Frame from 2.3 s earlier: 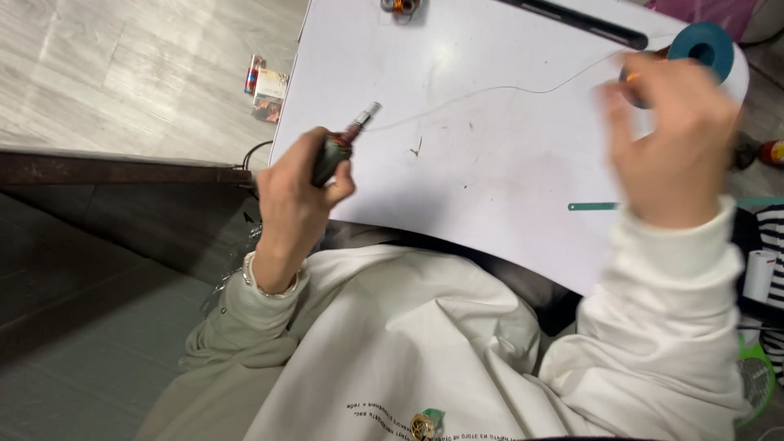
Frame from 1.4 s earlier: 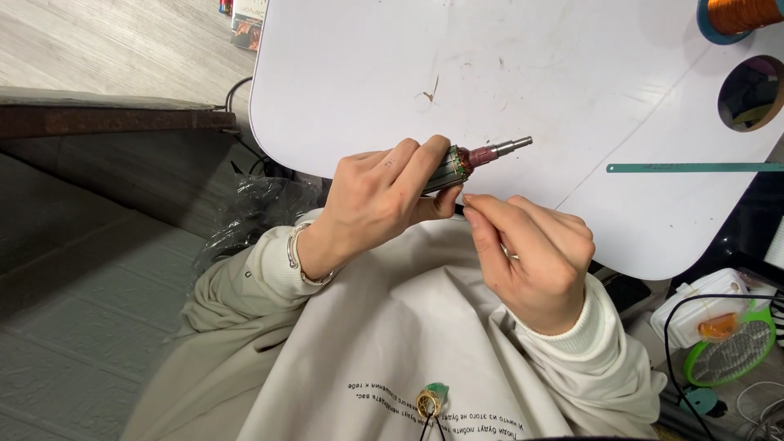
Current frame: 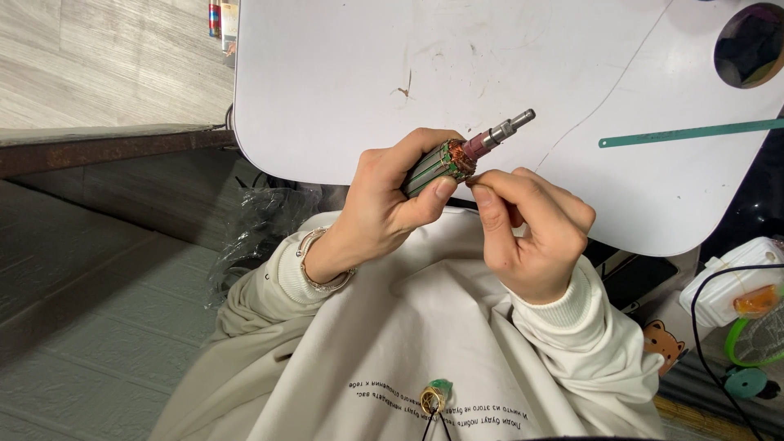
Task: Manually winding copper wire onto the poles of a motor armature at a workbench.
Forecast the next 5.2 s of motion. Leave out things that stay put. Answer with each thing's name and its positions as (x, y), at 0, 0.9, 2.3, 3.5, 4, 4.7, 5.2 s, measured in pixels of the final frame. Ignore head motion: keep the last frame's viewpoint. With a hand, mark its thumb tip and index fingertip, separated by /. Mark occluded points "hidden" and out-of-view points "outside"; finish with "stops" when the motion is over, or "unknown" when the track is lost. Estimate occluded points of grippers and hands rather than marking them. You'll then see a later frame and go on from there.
motor armature with steel shaft: (456, 159) (454, 145) (466, 159) (443, 117) (446, 127) (450, 134) (456, 145)
thin copper wire strand: (549, 153) (554, 156) (585, 109) (569, 145) (559, 133) (559, 125) (557, 125)
left hand: (453, 177)/(466, 148) (453, 160)/(461, 143) (461, 164)/(457, 128) (441, 131)/(445, 116) (439, 137)/(454, 128) (438, 140)/(452, 139) (442, 150)/(446, 159)
right hand: (483, 176)/(475, 190) (490, 179)/(483, 202) (494, 125)/(493, 140) (491, 169)/(483, 182) (492, 153)/(481, 165) (490, 148)/(481, 157) (486, 149)/(479, 158)

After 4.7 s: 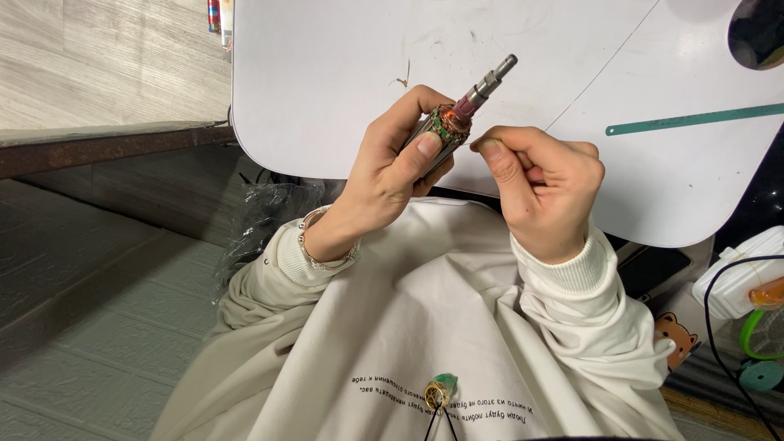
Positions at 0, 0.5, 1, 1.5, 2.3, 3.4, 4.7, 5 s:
motor armature with steel shaft: (448, 125) (455, 136) (460, 149) (470, 189) (482, 130) (502, 75) (499, 49) (509, 40)
thin copper wire strand: (564, 113) (561, 113) (564, 116) (598, 95) (644, 62) (645, 46) (624, 73) (622, 67)
left hand: (436, 131)/(452, 130) (440, 142)/(445, 151) (447, 155)/(451, 165) (457, 202)/(437, 196) (479, 149)/(452, 132) (479, 86)/(483, 63) (502, 72)/(474, 39) (511, 65)/(481, 36)
right hand: (491, 139)/(483, 148) (487, 140)/(481, 149) (481, 143)/(478, 159) (485, 149)/(489, 161) (521, 112)/(530, 128) (545, 99)/(541, 105) (544, 97)/(540, 98) (547, 91)/(542, 98)

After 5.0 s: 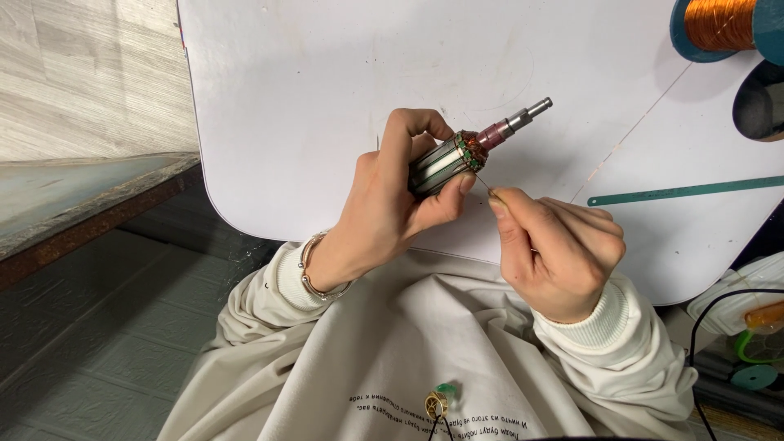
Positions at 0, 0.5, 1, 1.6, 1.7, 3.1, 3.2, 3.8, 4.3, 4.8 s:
motor armature with steel shaft: (467, 151) (475, 165) (485, 181) (495, 174) (493, 174) (487, 167) (484, 166) (469, 153) (477, 160) (465, 147)
thin copper wire strand: (588, 181) (586, 179) (583, 169) (579, 157) (579, 156) (584, 143) (585, 142) (589, 149) (589, 136) (599, 117)
left hand: (468, 180)/(438, 142) (472, 187)/(450, 156) (471, 197)/(466, 174) (474, 177)/(478, 173) (473, 175)/(479, 171) (486, 185)/(502, 166) (484, 182)/(500, 157) (456, 165)/(490, 147) (472, 173)/(482, 155) (467, 157)/(489, 117)
right hand: (509, 198)/(506, 198) (511, 196)/(510, 199) (511, 196)/(512, 200) (510, 195)/(525, 222) (510, 194)/(523, 218) (511, 184)/(511, 204) (507, 182)/(507, 202) (502, 181)/(499, 200) (501, 176)/(502, 198) (489, 167)/(485, 189)

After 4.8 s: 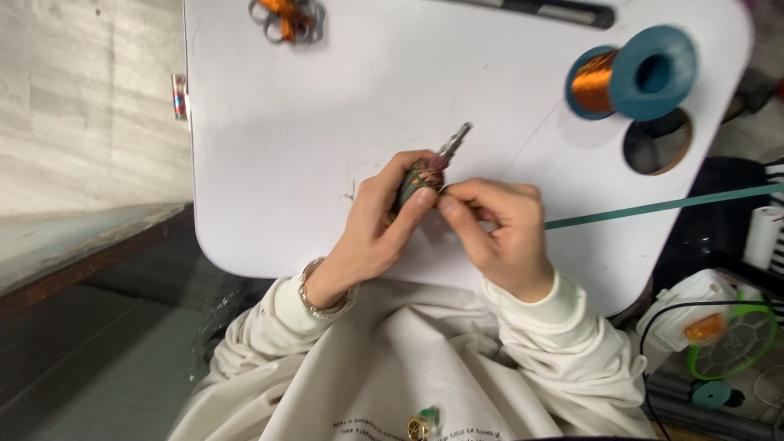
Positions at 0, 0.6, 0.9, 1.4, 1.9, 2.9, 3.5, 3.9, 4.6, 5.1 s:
motor armature with steel shaft: (425, 178) (334, 108) (281, 109) (130, 133) (263, 120) (415, 163) (419, 166) (422, 169) (429, 175) (429, 173)
blue spool of copper wire: (616, 80) (626, 100) (653, 72) (663, 57) (636, 59) stops
thin copper wire strand: (519, 152) (462, 98) (440, 86) (378, 85) (418, 102) (500, 137) (497, 139) (497, 142) (493, 149) (489, 179)
left hand: (427, 185)/(442, 155) (332, 108)/(354, 108) (276, 107)/(303, 106) (115, 132)/(153, 118) (263, 133)/(284, 121) (412, 189)/(438, 153) (412, 187)/(444, 160) (414, 182)/(444, 160) (419, 188)/(446, 170) (419, 187)/(447, 161)
right hand: (445, 192)/(444, 210) (661, 105)/(666, 98) (684, 65)/(687, 74) (698, 41)/(701, 51) (620, 71)/(628, 46) (447, 170)/(443, 192) (453, 174)/(452, 194) (455, 175)/(455, 194) (462, 190)/(468, 205) (467, 218)/(467, 224)

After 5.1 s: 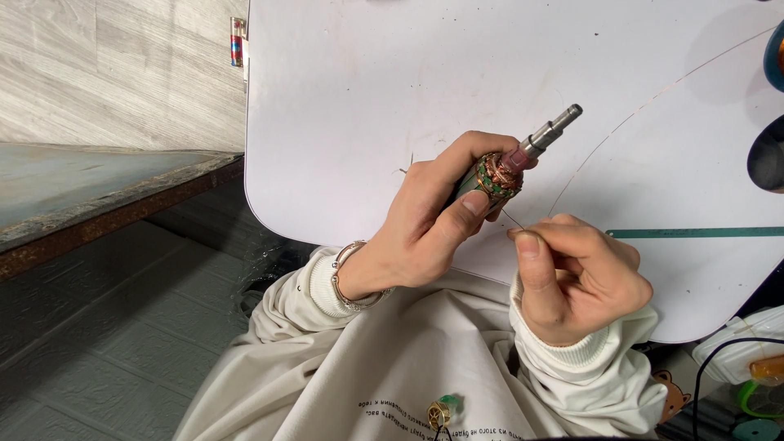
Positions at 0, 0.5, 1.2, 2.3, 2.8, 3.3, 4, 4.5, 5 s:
motor armature with steel shaft: (497, 175) (500, 197) (507, 193) (511, 189) (512, 191) (512, 192) (510, 191) stops
left hand: (484, 192)/(521, 161) (489, 219)/(518, 183) (497, 215)/(517, 182) (499, 202)/(525, 180) (506, 205)/(528, 182) (503, 215)/(524, 190) (506, 214)/(528, 186) (511, 206)/(504, 200) (505, 210)/(498, 202)
right hand: (531, 230)/(527, 234) (535, 220)/(532, 224) (543, 216)/(540, 220) (536, 212)/(534, 214) (538, 212)/(534, 215) (540, 209)/(535, 209) (536, 209)/(532, 213) (532, 208)/(529, 214) (530, 207)/(527, 215)

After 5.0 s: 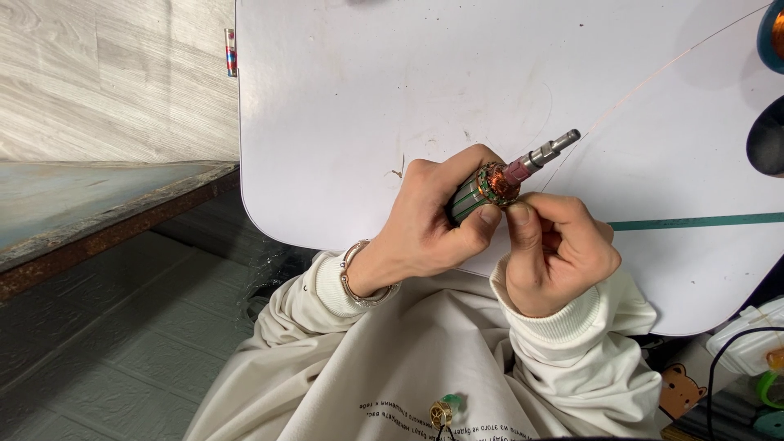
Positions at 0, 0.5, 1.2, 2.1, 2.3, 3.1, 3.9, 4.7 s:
motor armature with steel shaft: (496, 183) (497, 178) (437, 173) (354, 151) (361, 152) hidden (408, 160) (421, 175)
thin copper wire strand: (551, 175) (568, 138) (588, 91) (530, 147) (522, 142) (522, 139) (563, 157) hidden
left hand: (495, 206)/(489, 198) (491, 187)/(498, 170) (439, 188)/(436, 165) (357, 161)/(349, 171) (367, 164)/(364, 170) (404, 173)/(410, 180) (409, 165)/(407, 192) (422, 185)/(429, 156)
right hand: (523, 202)/(522, 210) (517, 203)/(512, 206) (454, 209)/(445, 198) (436, 198)/(429, 186) (424, 191)/(421, 175) (418, 182)/(423, 163) (476, 207)/(465, 206) (490, 214)/(487, 210)

